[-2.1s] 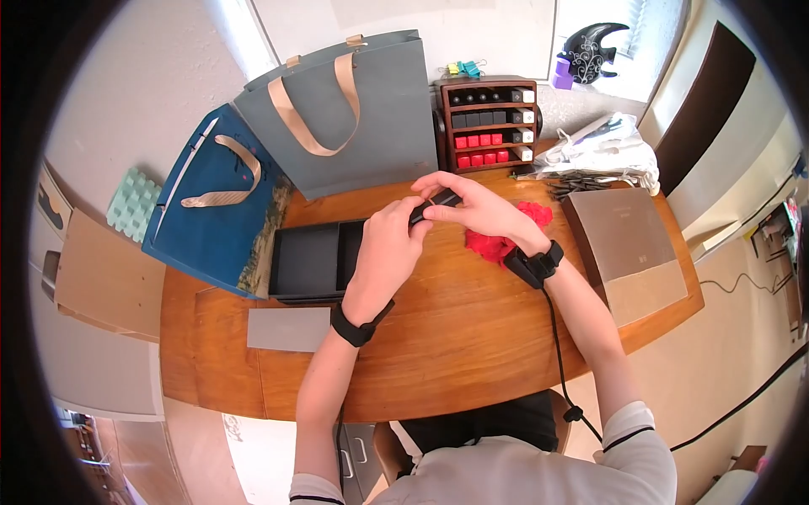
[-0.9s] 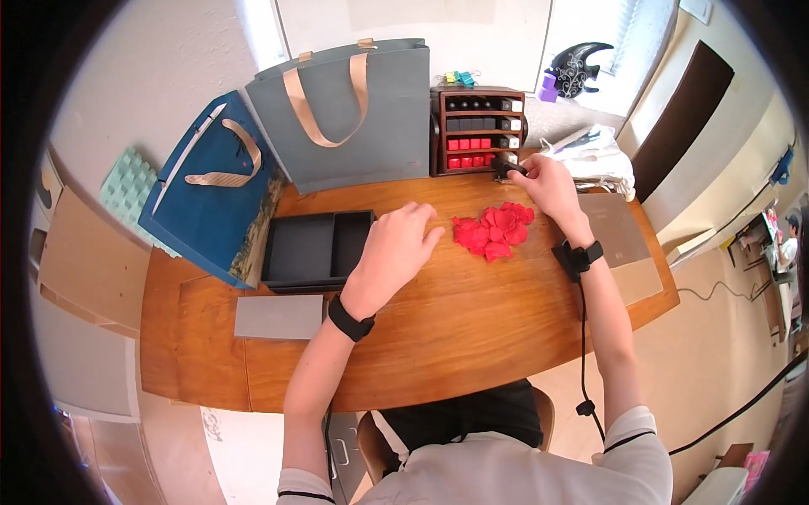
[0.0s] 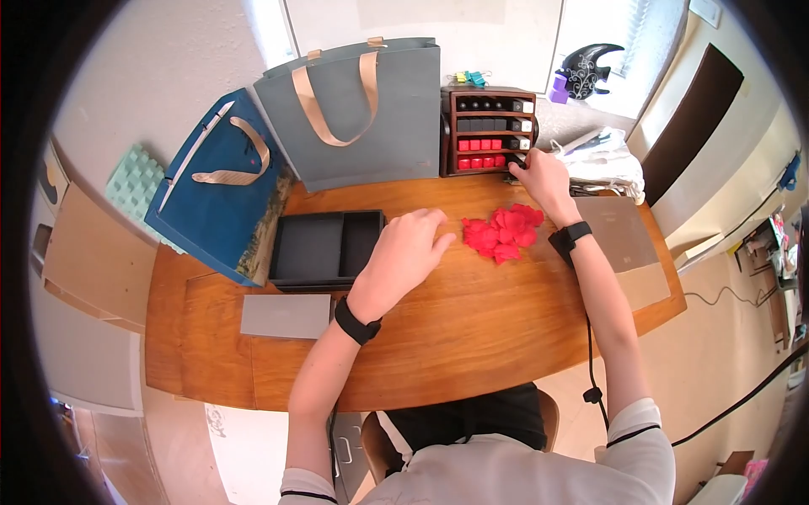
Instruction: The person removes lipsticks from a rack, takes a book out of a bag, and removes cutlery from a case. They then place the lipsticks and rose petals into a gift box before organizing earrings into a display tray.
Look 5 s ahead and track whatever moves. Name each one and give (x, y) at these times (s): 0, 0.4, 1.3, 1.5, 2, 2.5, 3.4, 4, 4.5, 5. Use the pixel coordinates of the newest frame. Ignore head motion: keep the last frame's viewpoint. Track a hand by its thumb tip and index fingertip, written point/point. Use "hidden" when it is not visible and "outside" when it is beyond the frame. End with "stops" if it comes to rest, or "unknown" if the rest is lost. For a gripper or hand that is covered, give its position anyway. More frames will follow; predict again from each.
pile of red rose petals: (503, 232) (503, 232) (503, 232) (503, 232) (487, 218) (494, 210) (503, 205) (505, 202) (498, 202) (498, 202)
flat grey box: (286, 316) (286, 316) (286, 316) (286, 316) (290, 317) (317, 323) (340, 248) (347, 218) (335, 214) (335, 214)
black gift box with red ribbon: (326, 249) (326, 249) (326, 249) (326, 249) (326, 249) (326, 249) (326, 249) (341, 237) (335, 230) (335, 230)
left hand: (449, 236)/(439, 225) (449, 238)/(438, 225) (465, 260)/(457, 242) (432, 274)/(424, 251) (279, 361)/(280, 305) (302, 351)/(302, 303) (327, 288)/(331, 225) (337, 252)/(337, 198) (401, 253)/(405, 212) (565, 330)/(598, 284)
right hand: (511, 165)/(530, 167) (505, 165)/(526, 166) (528, 233)/(533, 178) (500, 272)/(499, 205) (497, 217)/(508, 194) (480, 228)/(487, 205) (497, 241)/(514, 229) (458, 241)/(459, 210) (566, 226)/(570, 198) (611, 231)/(620, 194)

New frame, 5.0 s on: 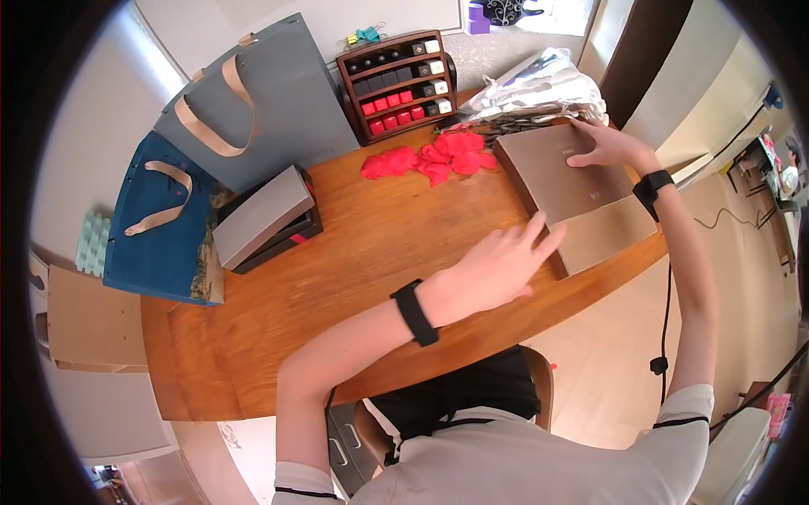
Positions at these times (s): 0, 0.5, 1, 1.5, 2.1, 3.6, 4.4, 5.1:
brown cutlery case: (576, 192) (580, 202) (541, 250) (443, 278) (382, 290) (478, 267) (463, 276) (465, 269)
bunch of small dark-handled knives: (506, 124) (506, 124) (506, 124) (506, 124) (506, 124) (506, 124) (506, 124) (493, 135)
left hand: (526, 291)/(555, 230) (557, 291)/(577, 244) (508, 343)/(532, 297) (426, 385)/(424, 322) (345, 388)/(317, 331) (336, 245)/(333, 221) (303, 251)/(314, 231) (307, 256)/(312, 235)
right hand: (571, 163)/(577, 120) (578, 176)/(583, 131) (541, 214)/(553, 160) (438, 227)/(459, 173) (407, 240)/(419, 186) (597, 129)/(576, 140) (582, 170)/(587, 155) (525, 154)/(515, 132)

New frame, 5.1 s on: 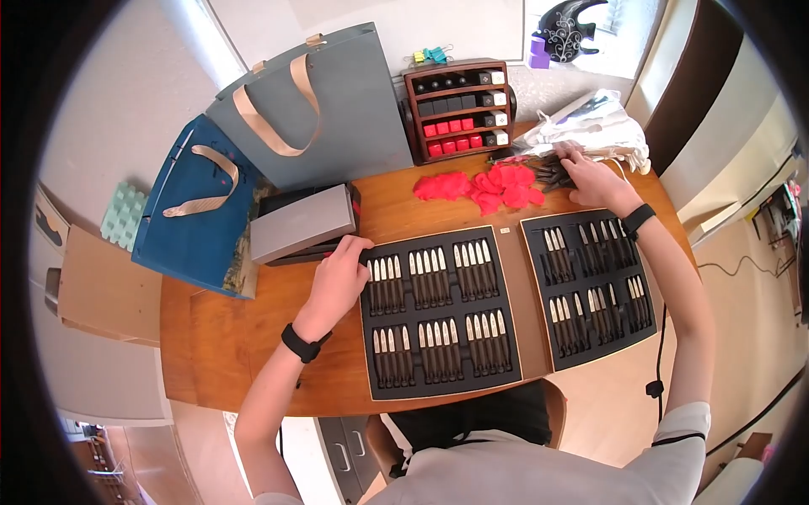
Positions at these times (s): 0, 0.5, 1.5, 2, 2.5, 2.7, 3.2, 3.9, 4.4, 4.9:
bunch of small dark-handled knives: (552, 172) (559, 187) (558, 187) (557, 187) (553, 184) (547, 183) (549, 185) (552, 189) (548, 184) (543, 180)
left hand: (359, 267)/(366, 247) (360, 268)/(367, 249) (359, 269)/(369, 250) (360, 268)/(369, 250) (361, 267)/(370, 242) (360, 268)/(376, 242) (355, 276)/(370, 242) (352, 295)/(362, 254) (349, 276)/(350, 252) (351, 277)/(352, 256)
right hand: (577, 192)/(570, 170) (581, 204)/(576, 187) (585, 186)/(579, 159) (584, 185)/(569, 153) (560, 177)/(561, 170) (553, 182)/(546, 171) (529, 201)/(508, 170) (565, 207)/(554, 166) (557, 192)/(552, 174) (557, 175)/(552, 164)

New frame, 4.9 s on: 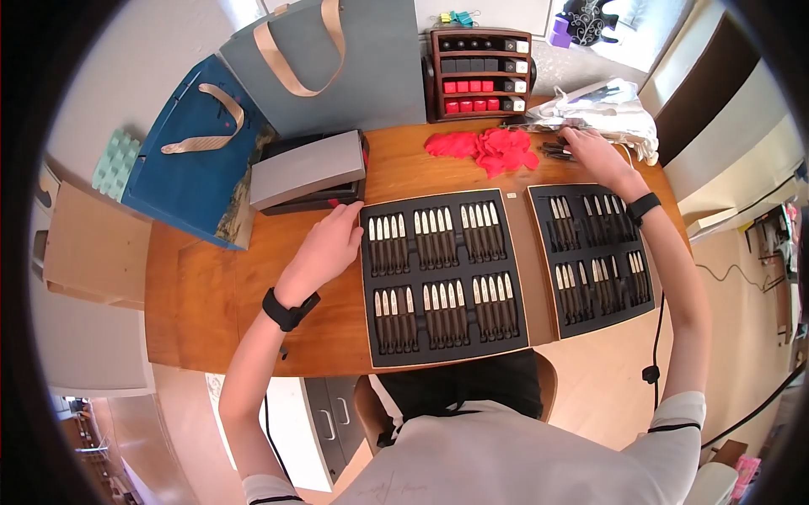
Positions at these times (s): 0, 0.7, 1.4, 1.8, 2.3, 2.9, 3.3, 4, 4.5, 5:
bunch of small dark-handled knives: (557, 151) (587, 158) stops
small dark-handled knife: hidden (480, 183) (510, 207) (544, 173) (573, 169) (566, 218) (559, 220) (554, 223) stops
left hand: (359, 227)/(361, 206) (364, 231)/(361, 205) (428, 280)/(427, 239) (458, 293)/(468, 234) (508, 304)/(519, 261) (502, 292)/(509, 272) (505, 298)/(512, 270) (522, 276)/(537, 248) (538, 301)/(557, 254) (535, 298)/(556, 253)
right hand: (570, 149)/(566, 137) (487, 192)/(489, 176) (518, 213)/(512, 198) (539, 181)/(537, 166) (558, 175)/(562, 171) (561, 202)/(562, 203) (553, 211)/(550, 201) (547, 211)/(547, 202) (542, 213)/(545, 198) (540, 210)/(555, 192)

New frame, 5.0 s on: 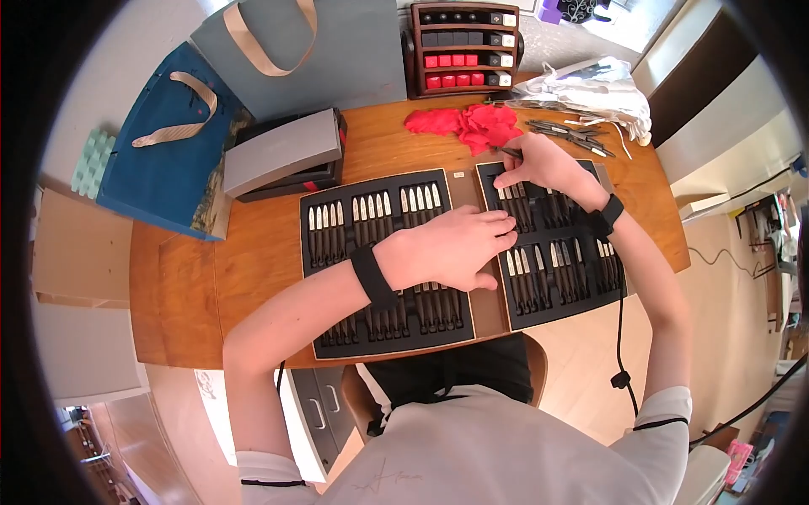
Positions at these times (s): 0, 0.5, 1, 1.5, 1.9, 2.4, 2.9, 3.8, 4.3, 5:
small dark-handled knife: hidden (494, 170) (479, 186) (491, 171) (509, 195) (495, 198) stops
small dark-handled knife: hidden hidden hidden hidden hidden hidden hidden hidden (483, 163) (537, 271)
left hand: (488, 284)/(513, 235) (487, 199)/(478, 174) (454, 192)/(453, 183) (478, 195)/(477, 183) (462, 246)/(471, 224) (486, 265)/(493, 231) (484, 271)/(492, 231) (483, 202)/(476, 192) (457, 170)/(445, 171) (498, 250)/(496, 238)
right hand: (499, 188)/(516, 169) (490, 197)/(494, 178) (503, 193)/(502, 189) (506, 156)/(501, 156) (504, 173)/(506, 179) (492, 188)/(494, 185) (485, 184)/(498, 169) (478, 213)/(452, 165) (513, 160)/(515, 172) (535, 247)/(539, 251)

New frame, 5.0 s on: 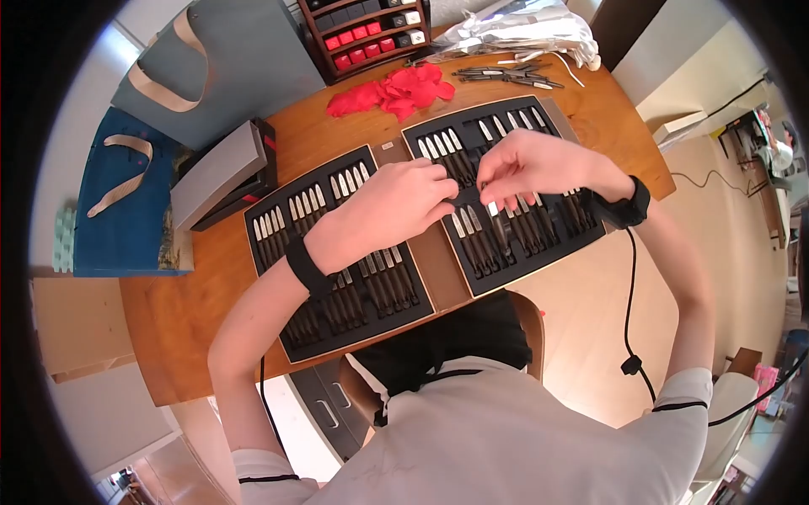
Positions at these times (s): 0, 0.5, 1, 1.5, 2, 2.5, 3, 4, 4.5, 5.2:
bunch of small dark-handled knives: (508, 76) (508, 76) (508, 76) (508, 76) (508, 76) (474, 76) (483, 58) (441, 116) (474, 58) (512, 88)
small dark-handled knife: (498, 226) (486, 240) (491, 231) (485, 232) stops
small dark-handled knife: hidden hidden hidden hidden hidden hidden hidden (390, 130) (419, 100) (501, 136)
left hand: (448, 212)/(444, 199) (459, 281)/(453, 261) (485, 317)/(487, 261) (489, 299)/(479, 266) (478, 300)/(472, 272) (477, 305)/(473, 272) (465, 300)/(465, 270) (368, 139)/(358, 138) (393, 129)/(385, 131) (458, 210)/(457, 192)
right hand: (486, 200)/(493, 203) (473, 217)/(483, 213) (481, 218)/(482, 200) (479, 212)/(490, 189) (470, 200)/(488, 177) (481, 86)/(478, 67) (477, 72)/(486, 59) (422, 136)/(412, 120) (433, 89)/(429, 87) (491, 118)/(491, 112)

